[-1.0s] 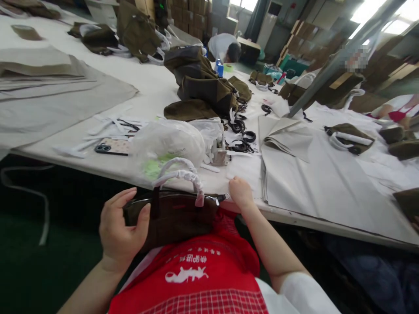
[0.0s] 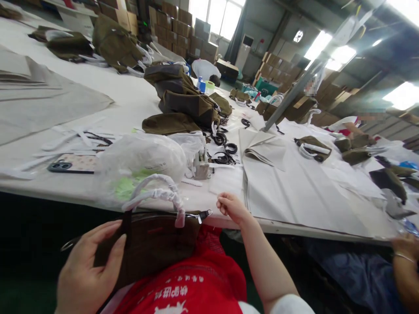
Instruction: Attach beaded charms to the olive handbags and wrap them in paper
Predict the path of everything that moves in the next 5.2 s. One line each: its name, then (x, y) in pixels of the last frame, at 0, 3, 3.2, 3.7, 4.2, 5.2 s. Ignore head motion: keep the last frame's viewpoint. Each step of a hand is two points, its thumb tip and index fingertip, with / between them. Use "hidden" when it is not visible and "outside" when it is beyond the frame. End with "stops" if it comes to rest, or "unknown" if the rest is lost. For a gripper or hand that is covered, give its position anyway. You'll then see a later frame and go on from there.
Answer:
olive handbag with wrapped handles: (152, 244) (140, 237) stops
beaded charm with braided cord: hidden (229, 145) (205, 204) (169, 254) (169, 256) (151, 281)
left hand: (124, 244)/(125, 226) (172, 248)/(171, 256) (173, 252)/(173, 229) (157, 269)/(164, 267) (152, 266)/(159, 265) (154, 266)/(156, 278)
right hand: (217, 198)/(219, 201) (233, 144)/(231, 146) (212, 195)/(212, 194) (202, 215)/(200, 217) (209, 230)/(211, 228) (165, 272)/(153, 272)

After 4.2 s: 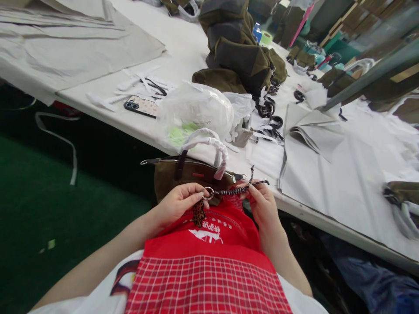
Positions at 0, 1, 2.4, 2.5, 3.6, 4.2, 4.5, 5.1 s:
olive handbag with wrapped handles: (185, 174) (185, 174) (185, 174) (185, 174) (184, 176) (192, 183) (181, 181) (193, 188)
beaded charm with braided cord: (215, 193) (205, 203) (223, 189) (223, 190) (233, 188) (238, 172) (236, 178) (222, 176)
left hand: (206, 194)/(207, 196) (208, 194)/(206, 203) (225, 189)/(220, 192) (226, 191)/(226, 196) (225, 175)/(222, 177) (229, 172)/(223, 175) (228, 174)/(224, 177) (222, 175)/(218, 172)
right hand: (250, 186)/(250, 186) (215, 201)/(206, 197) (228, 192)/(225, 186) (223, 197)/(219, 188) (247, 190)/(239, 195) (230, 179)/(225, 181) (223, 185)/(220, 188) (228, 183)/(219, 168)

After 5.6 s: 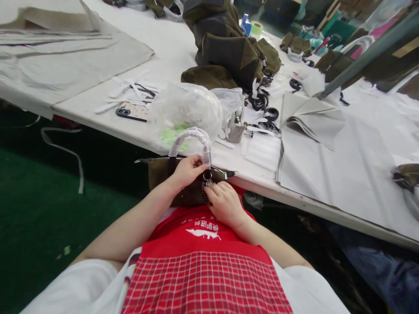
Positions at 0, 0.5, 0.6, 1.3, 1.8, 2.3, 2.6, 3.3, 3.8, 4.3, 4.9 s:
olive handbag with wrapped handles: (187, 188) (180, 176) stops
left hand: (211, 167)/(207, 166) (203, 184)/(214, 184) (206, 191)/(218, 186) (210, 183)/(207, 182) (210, 184)/(210, 183) (214, 184)/(211, 183) (210, 187)/(210, 183) (209, 187)/(210, 186) (208, 178)/(210, 181) (207, 173)/(206, 176) (209, 179)/(212, 179)
right hand: (205, 199)/(207, 195) (206, 197)/(202, 190) (203, 199)/(198, 199) (221, 184)/(216, 186) (219, 185)/(214, 184) (220, 185)/(215, 187) (220, 187)/(215, 188) (214, 186)/(209, 189) (211, 183)/(207, 188) (214, 180)/(211, 179) (211, 177)/(209, 178)

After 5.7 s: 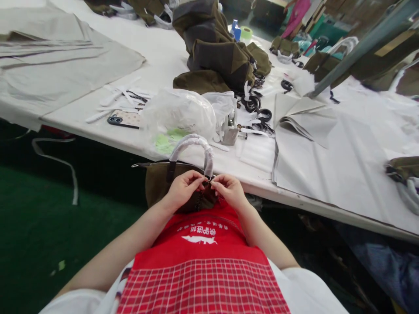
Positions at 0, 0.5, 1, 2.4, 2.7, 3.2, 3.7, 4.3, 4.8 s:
beaded charm with braided cord: (207, 185) (209, 188) (208, 187) (207, 188) (206, 186) (204, 190) (204, 194) (203, 189) (201, 185)
left hand: (206, 180)/(205, 181) (211, 190)/(213, 195) (211, 192)/(211, 198) (208, 193)/(205, 202) (206, 192)/(203, 201) (197, 187)/(198, 183) (204, 190)/(203, 191) (202, 189)/(197, 191) (206, 188)/(205, 192)
right hand: (211, 185)/(211, 184) (214, 195)/(207, 194) (213, 197)/(207, 195) (208, 199)/(210, 202) (206, 198)/(208, 200) (216, 189)/(212, 187) (206, 191)/(209, 196) (205, 189)/(206, 196) (208, 192)/(206, 193)

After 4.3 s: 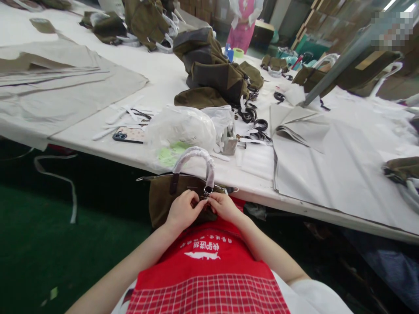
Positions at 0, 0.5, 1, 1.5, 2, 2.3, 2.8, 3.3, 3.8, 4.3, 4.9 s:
olive handbag with wrapped handles: (178, 192) (178, 192) (183, 189) (180, 192) (183, 195) (181, 204) (176, 192) stops
beaded charm with braided cord: (206, 200) (204, 196) (203, 195) (204, 197) (202, 196) (198, 189) (195, 210) (200, 212) (205, 210) (208, 210) (204, 208)
small white wrapping paper: (257, 161) (257, 161) (259, 155) (264, 155) (247, 205) (221, 240) (198, 236) (194, 235) (195, 231) (201, 227) (200, 221)
left hand: (205, 200)/(200, 202) (210, 199)/(208, 203) (209, 197)/(207, 201) (211, 197)/(207, 202) (209, 192)/(205, 195) (205, 183)/(205, 187) (208, 198)/(205, 197) (207, 202)/(206, 207) (193, 199)/(186, 191) (207, 196)/(210, 196) (209, 195)/(209, 193)
right hand: (208, 199)/(209, 207) (211, 202)/(209, 204) (253, 169)/(253, 166) (272, 162)/(270, 162) (261, 207)/(255, 208) (216, 205)/(217, 207) (211, 203)/(208, 194) (207, 195)/(204, 198) (206, 199)/(205, 194) (206, 200)/(211, 201) (210, 193)/(214, 199)

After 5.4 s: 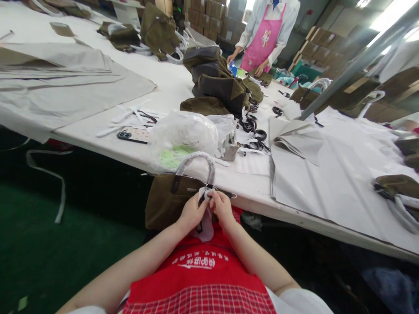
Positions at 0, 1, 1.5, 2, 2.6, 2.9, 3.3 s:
beaded charm with braided cord: (202, 208) (193, 206) (188, 216) (188, 222) stops
small white wrapping paper: (205, 222) (188, 223) (185, 225) (185, 230) (188, 231) stops
left hand: (207, 199)/(209, 195) (200, 197)/(199, 201) (201, 199)/(201, 201) (204, 198)/(207, 190) (207, 199)/(209, 187) (206, 200)/(208, 187) (206, 200)/(204, 190)
right hand: (213, 190)/(209, 197) (204, 192)/(201, 203) (203, 194)/(200, 201) (204, 196)/(203, 204) (211, 194)/(205, 203) stops

